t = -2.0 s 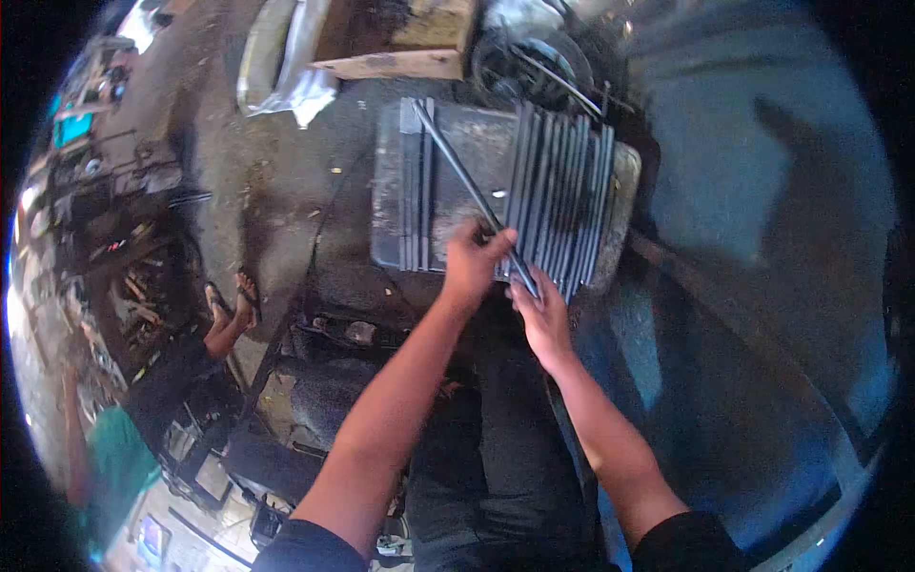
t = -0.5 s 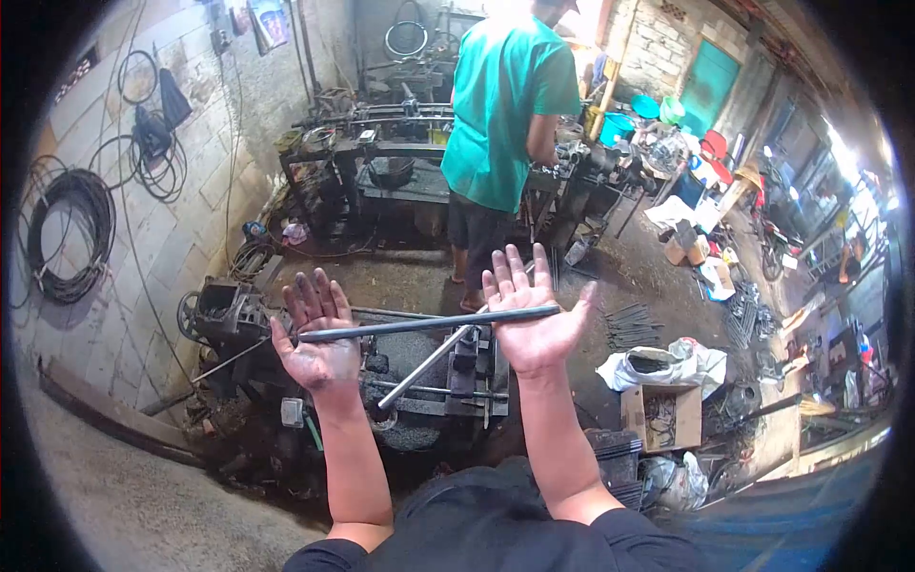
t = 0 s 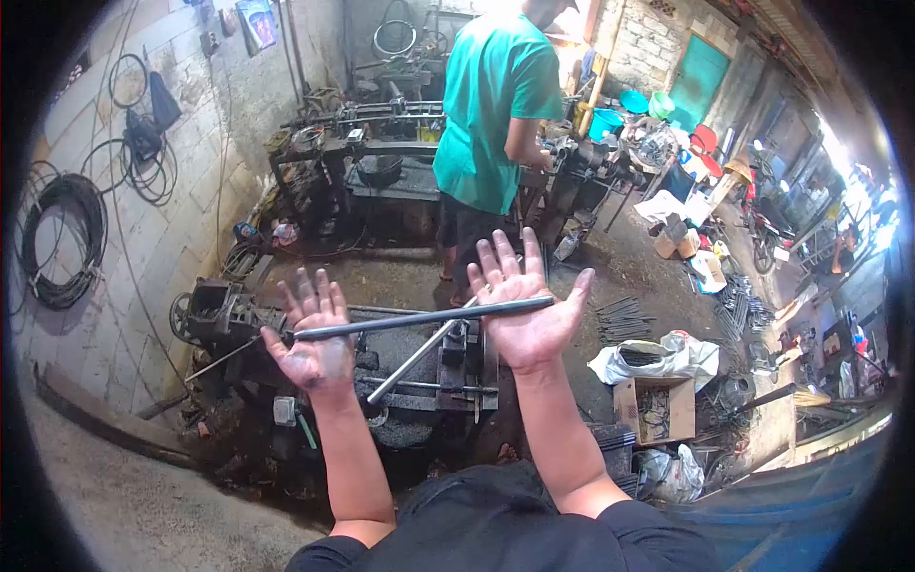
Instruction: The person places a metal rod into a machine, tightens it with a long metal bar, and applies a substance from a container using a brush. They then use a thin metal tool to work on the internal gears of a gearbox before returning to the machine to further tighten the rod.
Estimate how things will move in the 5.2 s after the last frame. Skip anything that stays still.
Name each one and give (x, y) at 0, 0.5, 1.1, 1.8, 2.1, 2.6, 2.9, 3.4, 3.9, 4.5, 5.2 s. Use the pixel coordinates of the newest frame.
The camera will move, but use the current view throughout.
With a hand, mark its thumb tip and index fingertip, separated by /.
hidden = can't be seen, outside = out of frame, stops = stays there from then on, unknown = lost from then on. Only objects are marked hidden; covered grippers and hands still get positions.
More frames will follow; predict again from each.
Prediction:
dark metal rod: (425, 317) (451, 327) (493, 330) (529, 358) (517, 358) (519, 353) (515, 355) (513, 357) (519, 360) (520, 359) (494, 353)
sliding metal vise carriage: (457, 365) (457, 365) (457, 365) (444, 348) (437, 353) (440, 357) (442, 358) (448, 354) (443, 355) (435, 360) (443, 351)
left hand: (263, 324)/(282, 279) (275, 365)/(310, 274) (348, 328)/(374, 287) (431, 360)/(429, 360) (429, 356)/(433, 355) (427, 353)/(425, 354) (430, 353)/(422, 360) (434, 348)/(430, 349) (435, 350)/(432, 352) (423, 361)/(417, 365) (416, 365)/(410, 363)
right hand: (597, 271)/(526, 227) (601, 282)/(558, 250) (598, 289)/(554, 276) (558, 348)/(546, 354) (541, 347)/(531, 353) (542, 340)/(531, 348) (536, 341)/(525, 350) (535, 343)/(526, 351) (541, 346)/(532, 353) (541, 347)/(531, 354) (517, 340)/(507, 349)

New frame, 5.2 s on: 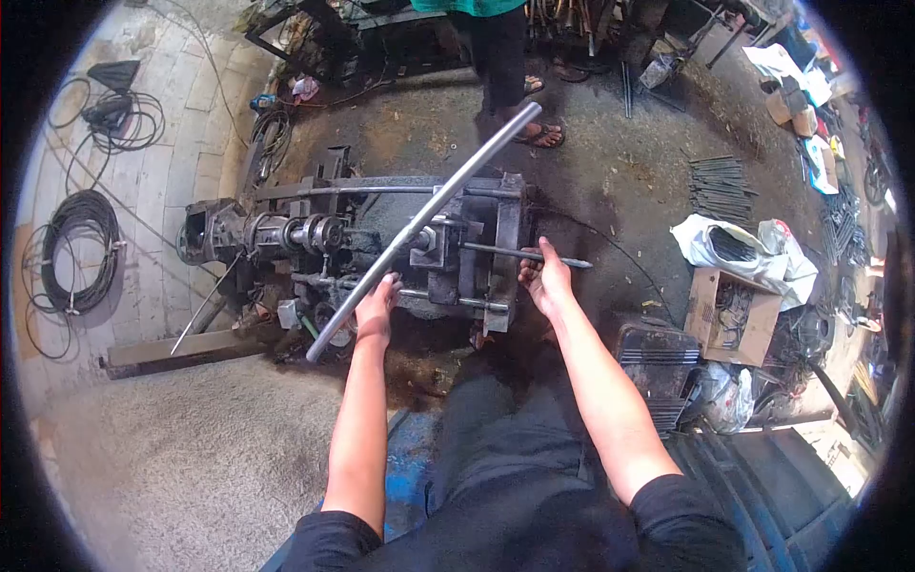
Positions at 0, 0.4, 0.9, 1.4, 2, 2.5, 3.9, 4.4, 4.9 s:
dark metal rod: (508, 252) (463, 244) (409, 241) (393, 240) (404, 239) (404, 238) (386, 240) stops
long shiny metal handle bar: (422, 219) (422, 219) (405, 246) (378, 220) (373, 234) (423, 226) (401, 234) (422, 228) (434, 228)
left hand: (388, 277)/(387, 268) (399, 235)/(405, 236) (364, 235)/(371, 234) (359, 231)/(368, 227) (366, 228)/(374, 226) (365, 234)/(373, 233) (453, 356)/(447, 310) (496, 372)/(433, 341) (487, 349)/(473, 355)
right hand: (544, 237)/(527, 248) (504, 228)/(494, 241) (394, 262)/(390, 218) (411, 256)/(432, 245) (374, 347)/(387, 338) (507, 321)/(531, 322) (460, 267)/(464, 248) (369, 165)/(360, 171) (357, 143)/(354, 148)

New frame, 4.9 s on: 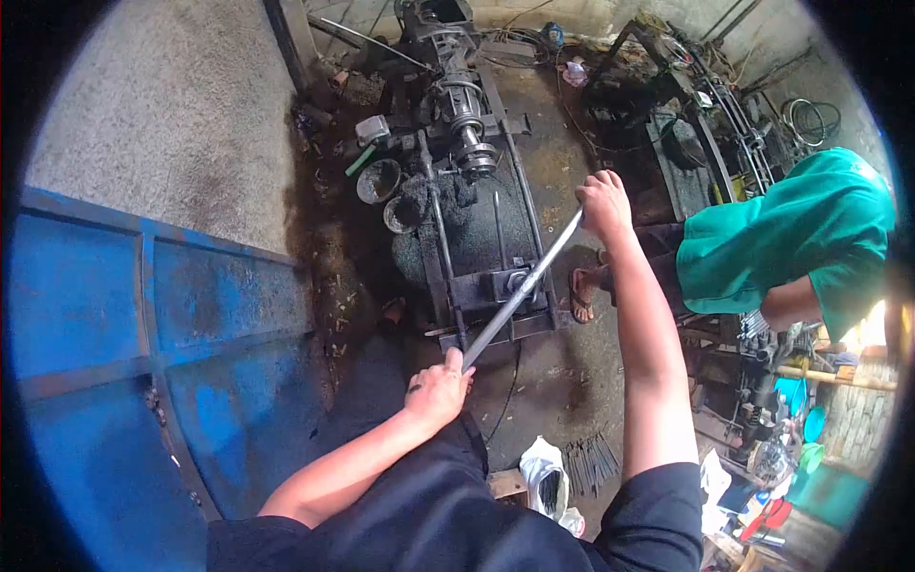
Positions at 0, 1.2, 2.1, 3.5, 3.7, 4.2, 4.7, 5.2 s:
long shiny metal handle bar: (529, 283) (511, 268) (512, 265) (518, 269) stops
left hand: (468, 372)/(453, 360) (418, 308)/(415, 305) (411, 276)/(410, 273) (425, 258)/(416, 244) (420, 260)/(414, 244) (420, 244)/(414, 241) (420, 226)/(419, 225) (428, 225)/(426, 215)
right hand: (588, 205)/(582, 201) (601, 235)/(601, 233) (610, 257)/(613, 253) (612, 287)/(613, 284) (615, 284)/(615, 278) (612, 293)/(616, 288) (609, 305)/(612, 296) (605, 316)/(610, 311)

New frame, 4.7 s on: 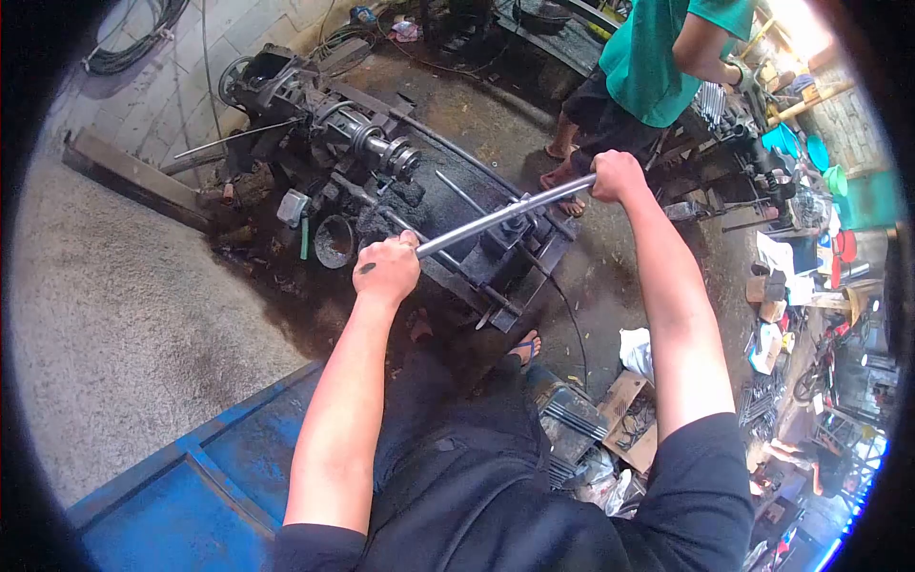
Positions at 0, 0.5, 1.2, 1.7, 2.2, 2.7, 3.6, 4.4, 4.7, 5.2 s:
long shiny metal handle bar: (508, 213) (509, 212) (513, 211) (513, 212) (510, 215) (512, 215) (498, 233) stops
thin red-handled brush: (483, 319) (483, 319) (483, 319) (483, 319) (483, 319) (483, 319) hidden (462, 322) (440, 323) (412, 298)
short thin metal tool: hidden hidden hidden hidden hidden hidden hidden hidden (398, 247) (435, 153)
left hand: (405, 247)/(403, 248) (410, 242)/(401, 235) (406, 216)/(397, 202) (415, 158)/(414, 158) (409, 181)/(407, 166) (409, 173)/(409, 162) (456, 309)/(467, 307) (439, 294)/(453, 294) (380, 240)/(389, 240) (423, 147)/(428, 148)
right hand: (602, 185)/(598, 176) (607, 196)/(607, 189) (613, 227)/(618, 221) (606, 271)/(615, 267) (604, 268)/(612, 263) (595, 272)/(602, 265) (481, 319)/(482, 327) (446, 334)/(447, 335) (420, 339)/(421, 339) (381, 320)/(381, 320)

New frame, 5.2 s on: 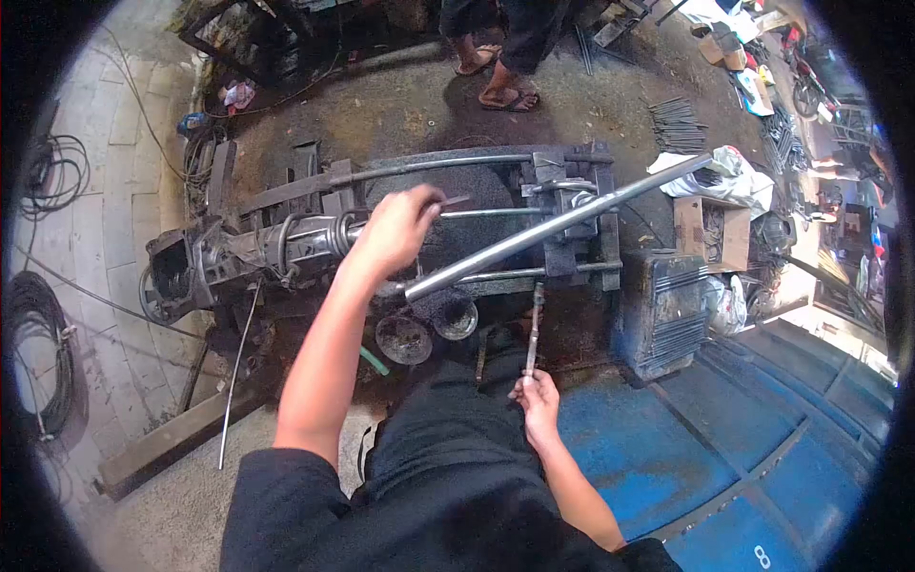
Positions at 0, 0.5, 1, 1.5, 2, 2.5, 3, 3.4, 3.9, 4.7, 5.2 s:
thin red-handled brush: (535, 335) (504, 289) (512, 282) (499, 269) (487, 246) (491, 249) (489, 244) (488, 262) (489, 246) (459, 232) (449, 241)
short thin metal tool: (453, 202) (467, 201) (467, 205) (468, 208) (468, 208) (470, 208) (470, 209) (469, 209) (469, 209) (390, 242) (488, 314)
left hand: (437, 209)/(438, 201) (449, 212)/(452, 199) (447, 217)/(456, 201) (450, 217)/(452, 205) (451, 217)/(451, 207) (454, 219)/(453, 208) (455, 220)/(453, 208) (454, 219)/(454, 208) (454, 218)/(453, 206) (397, 251)/(386, 237) (476, 327)/(478, 315)
right hand: (527, 376)/(524, 373) (503, 337)/(501, 327) (506, 327)/(501, 324) (504, 297)/(504, 293) (495, 278)/(486, 276) (496, 273)/(485, 277) (495, 272)/(487, 276) (497, 287)/(491, 296) (496, 272)/(491, 276) (475, 258)/(478, 260) (476, 250)/(483, 252)

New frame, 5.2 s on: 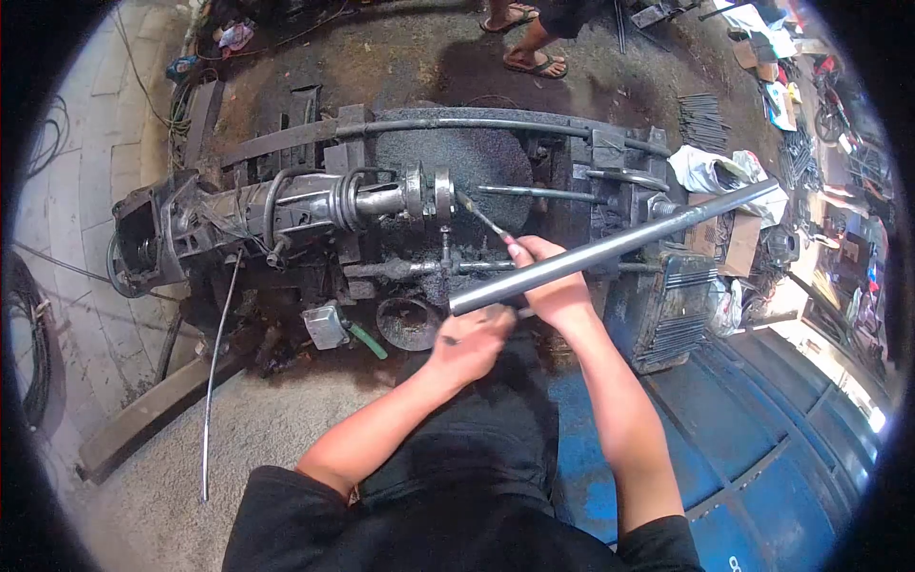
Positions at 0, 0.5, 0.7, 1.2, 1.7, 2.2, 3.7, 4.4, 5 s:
thin red-handled brush: (489, 223) (521, 224) (506, 229) (521, 235) (526, 232) (529, 221) (521, 231) (486, 220) (569, 305)
short thin metal tool: (523, 313) (563, 292) (576, 285) (573, 283) hidden hidden hidden hidden hidden
left hand: (508, 328)/(511, 314) (548, 282)/(565, 279) (534, 275)/(545, 275) (530, 274)/(537, 273) (520, 268)/(525, 266) (527, 266)/(530, 263) (570, 279)/(562, 258) (569, 271)/(566, 247) (564, 312)/(565, 289)
right hand: (523, 239)/(527, 239) (524, 264)/(526, 262) (524, 265)/(528, 263) (531, 272)/(535, 267) (530, 277)/(527, 261) (531, 264)/(533, 262) (540, 268)/(544, 256) (509, 257)/(517, 250) (581, 342)/(580, 328)

